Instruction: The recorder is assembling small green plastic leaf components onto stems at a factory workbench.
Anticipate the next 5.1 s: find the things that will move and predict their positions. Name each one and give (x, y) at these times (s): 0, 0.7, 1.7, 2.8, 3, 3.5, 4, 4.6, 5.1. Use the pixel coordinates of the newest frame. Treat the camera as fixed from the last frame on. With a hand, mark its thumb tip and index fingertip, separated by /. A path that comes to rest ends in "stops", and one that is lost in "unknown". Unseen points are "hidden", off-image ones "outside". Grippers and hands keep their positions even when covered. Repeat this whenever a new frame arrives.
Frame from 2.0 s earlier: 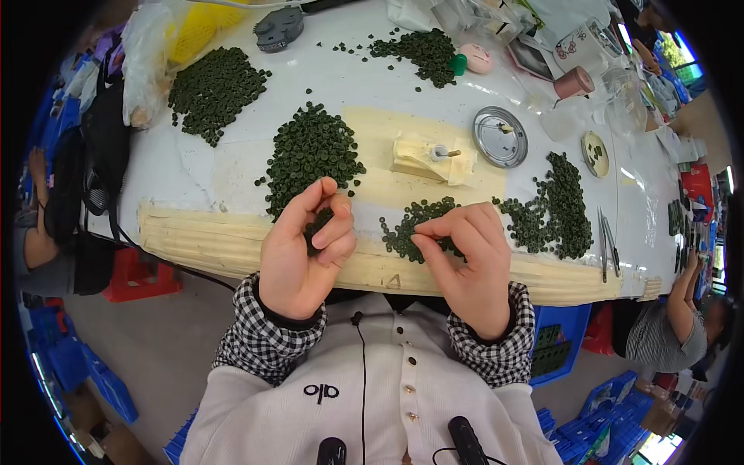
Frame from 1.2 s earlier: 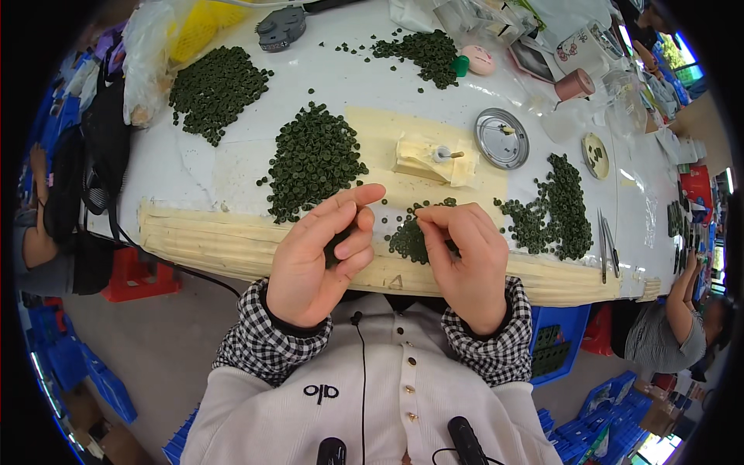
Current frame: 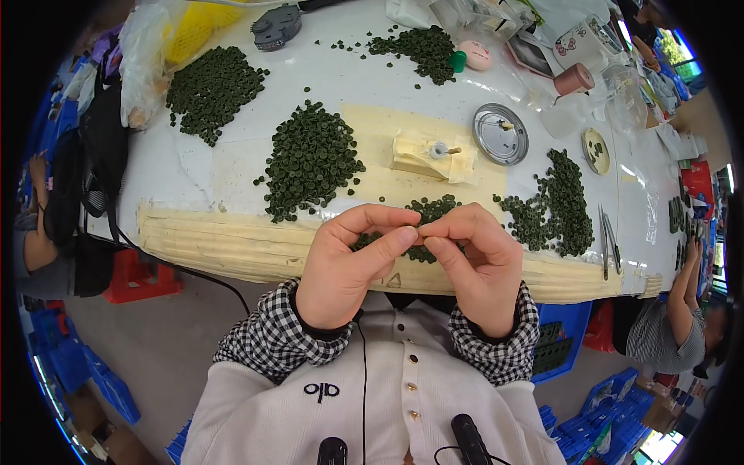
handful of dark green plastic discs: (365, 242) (356, 242) (353, 235) (354, 229) (354, 227) (357, 230) (360, 233) (361, 231) (356, 221)
small green plastic disc part: (418, 229) (413, 229) (407, 228) (404, 221) (407, 218) (416, 225) (410, 225) (407, 223) (435, 220)
left hand: (405, 237)/(413, 221) (403, 235)/(406, 217) (397, 236)/(399, 221) (395, 226)/(398, 215) (396, 223)/(399, 211) (400, 228)/(411, 231) (402, 227)/(406, 233) (400, 226)/(400, 232) (402, 224)/(400, 221)
right hand: (429, 243)/(430, 232) (423, 240)/(430, 228) (420, 240)/(424, 229) (415, 234)/(420, 224) (416, 229)/(421, 222) (432, 233)/(435, 220) (432, 248)/(431, 220) (421, 238)/(423, 214) (440, 229)/(437, 221)

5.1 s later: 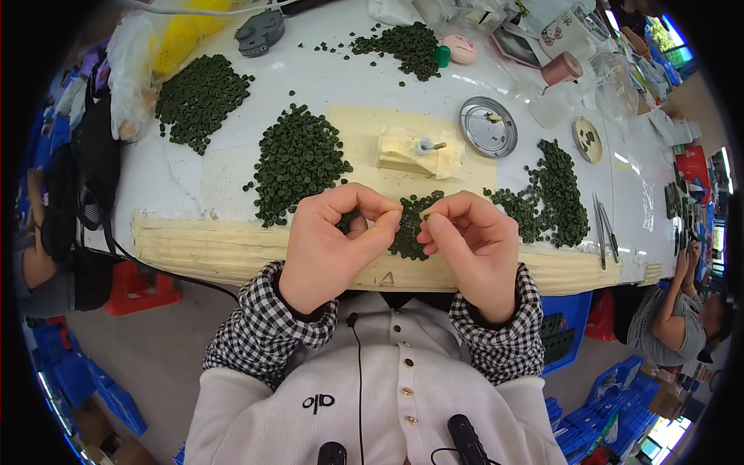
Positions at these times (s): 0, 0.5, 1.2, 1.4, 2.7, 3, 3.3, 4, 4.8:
handful of dark green plastic discs: (346, 221) (362, 233) hidden hidden (350, 217) (354, 213) (356, 214) (360, 234) (353, 234)
small green plastic disc part: (425, 216) (414, 224) (425, 219) (426, 224) (411, 202) (411, 201) (411, 206) (419, 246) (407, 233)
left hand: (393, 222)/(391, 219) (402, 228)/(406, 233) (379, 219)/(398, 205) (380, 205)/(400, 193) (392, 213)/(402, 198) (397, 211)/(405, 194) (399, 215)/(405, 197) (404, 248)/(414, 232) (397, 233)/(405, 230)
right hand: (431, 225)/(428, 217) (424, 232)/(426, 223) (436, 228)/(444, 217) (433, 231)/(442, 220) (420, 210)/(427, 202) (419, 207)/(427, 199) (421, 212)/(427, 203) (428, 254)/(429, 241) (418, 239)/(420, 222)

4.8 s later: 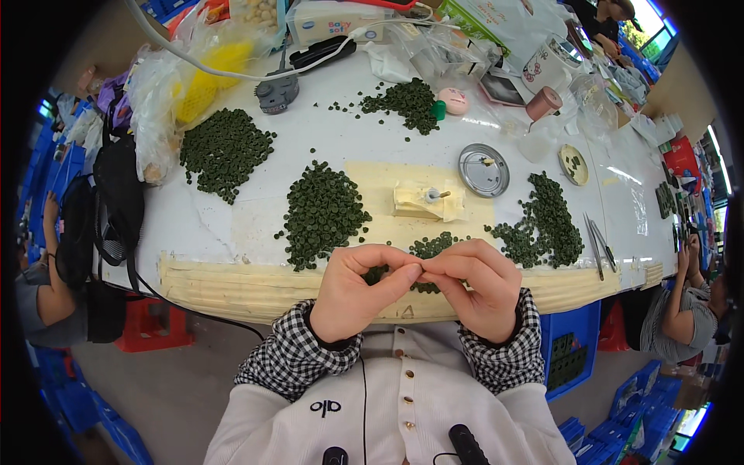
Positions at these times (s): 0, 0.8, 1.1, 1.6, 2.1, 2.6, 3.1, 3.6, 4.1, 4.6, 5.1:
handful of dark green plastic discs: (374, 274) (374, 274) (358, 273) (331, 272) (349, 266) (372, 278) (378, 275) (375, 268) (373, 260) stops
small green plastic disc part: (421, 270) (421, 265) (386, 233) hidden hidden hidden hidden hidden hidden hidden hidden
small green plastic disc part: hidden hidden hidden hidden hidden (422, 235) (427, 238) (428, 239) (419, 247) stops
left hand: (412, 271)/(418, 267) (410, 271)/(416, 265) (370, 235)/(384, 236) (337, 230)/(348, 210) (344, 232)/(365, 235) (379, 246)/(404, 244) (378, 233)/(391, 270) (392, 242)/(411, 237) (397, 247)/(412, 242) (403, 247)/(413, 250) (398, 248)/(404, 244)
right hand: (430, 274)/(431, 259) (431, 268)/(429, 257) (434, 262)/(434, 249) (410, 261)/(419, 256) (406, 257)/(413, 251) (437, 248)/(432, 233) (438, 251)/(437, 235) (439, 249)/(441, 233) (433, 256)/(436, 245) (429, 257)/(432, 246) (428, 269)/(427, 253)

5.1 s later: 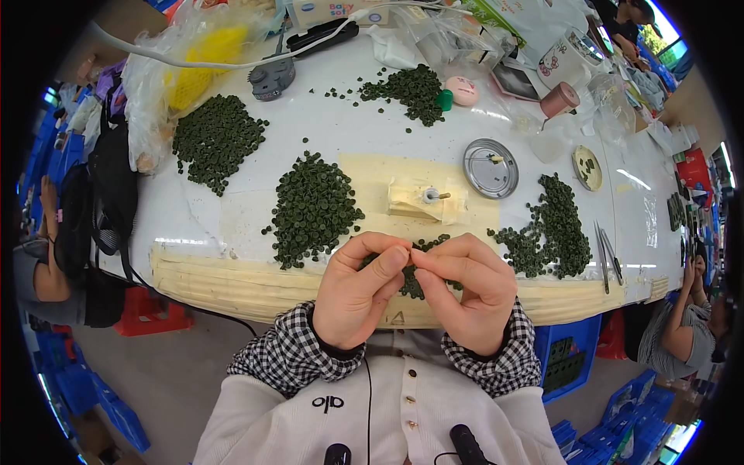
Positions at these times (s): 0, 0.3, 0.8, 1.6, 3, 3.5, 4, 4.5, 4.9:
handful of dark green plastic discs: (369, 260) (380, 271) (363, 270) (363, 273) (352, 269) (356, 268) (355, 285) (360, 275) (365, 266)
small green plastic disc part: (410, 253) (420, 273) (413, 263) (416, 267) hidden hidden hidden hidden hidden
left hand: (391, 251)/(399, 247) (406, 268)/(413, 269) (400, 266)/(410, 265) (406, 272)/(410, 267) (357, 229)/(377, 217) (356, 233)/(384, 227) (372, 242)/(395, 242) (381, 251)/(401, 245) (393, 263)/(401, 244)
right hand: (424, 275)/(422, 260) (423, 279)/(431, 265) (421, 270)/(424, 256) (427, 269)/(424, 256) (427, 259)/(426, 248) (432, 257)/(427, 242) (431, 260)/(435, 248) (430, 262)/(433, 253) (427, 264)/(429, 253)

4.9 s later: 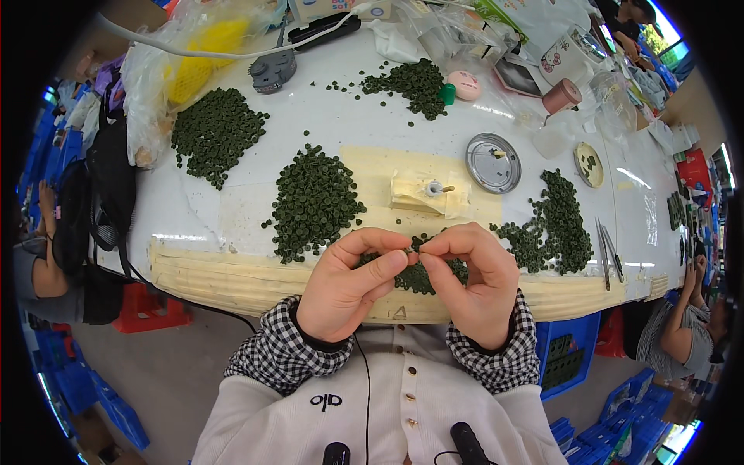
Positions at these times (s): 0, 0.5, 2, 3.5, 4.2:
handful of dark green plastic discs: (366, 260) (364, 263) (359, 269) (346, 258) (317, 250)
small green plastic disc part: (414, 251) (413, 255) (414, 261) (393, 241) hidden
left hand: (395, 257)/(403, 238) (404, 266)/(404, 248) (402, 269)/(406, 261) (378, 248)/(390, 246) (311, 219)/(335, 207)
right hand: (429, 258)/(431, 247) (426, 259)/(428, 248) (426, 267)/(424, 254) (425, 254)/(424, 242) (412, 242)/(415, 241)

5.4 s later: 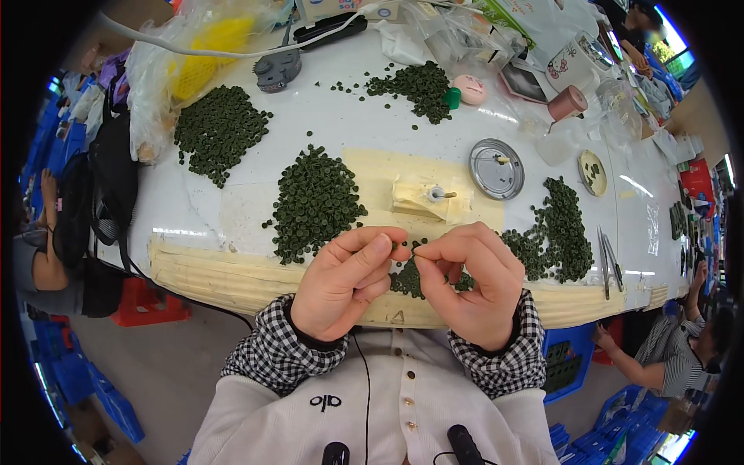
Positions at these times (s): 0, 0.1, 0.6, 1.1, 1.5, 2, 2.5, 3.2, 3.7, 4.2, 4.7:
handful of dark green plastic discs: hidden hidden hidden (359, 257) (368, 264) (354, 269) (351, 272) (352, 274) (352, 271) (316, 251) (318, 262)
small green plastic disc part: (414, 252) (412, 253) (407, 250) (402, 248) (409, 270) (404, 264) (406, 265) (408, 265) (405, 264) hidden hidden
left hand: (378, 239)/(399, 233) (378, 239)/(401, 235) (388, 246)/(410, 244) (387, 243)/(405, 244) (390, 258)/(407, 263) (390, 266)/(400, 265) (396, 272)/(400, 267) (397, 273)/(402, 265) (396, 270)/(400, 264) (312, 215)/(328, 215) (319, 223)/(334, 200)
right hand: (425, 260)/(430, 253) (424, 260)/(429, 252) (421, 260)/(425, 249) (419, 262)/(417, 251) (418, 272)/(423, 263) (415, 271)/(420, 261) (422, 267)/(418, 256) (423, 268)/(418, 257) (418, 267)/(416, 257) (401, 263)/(402, 257) (399, 264)/(403, 259)

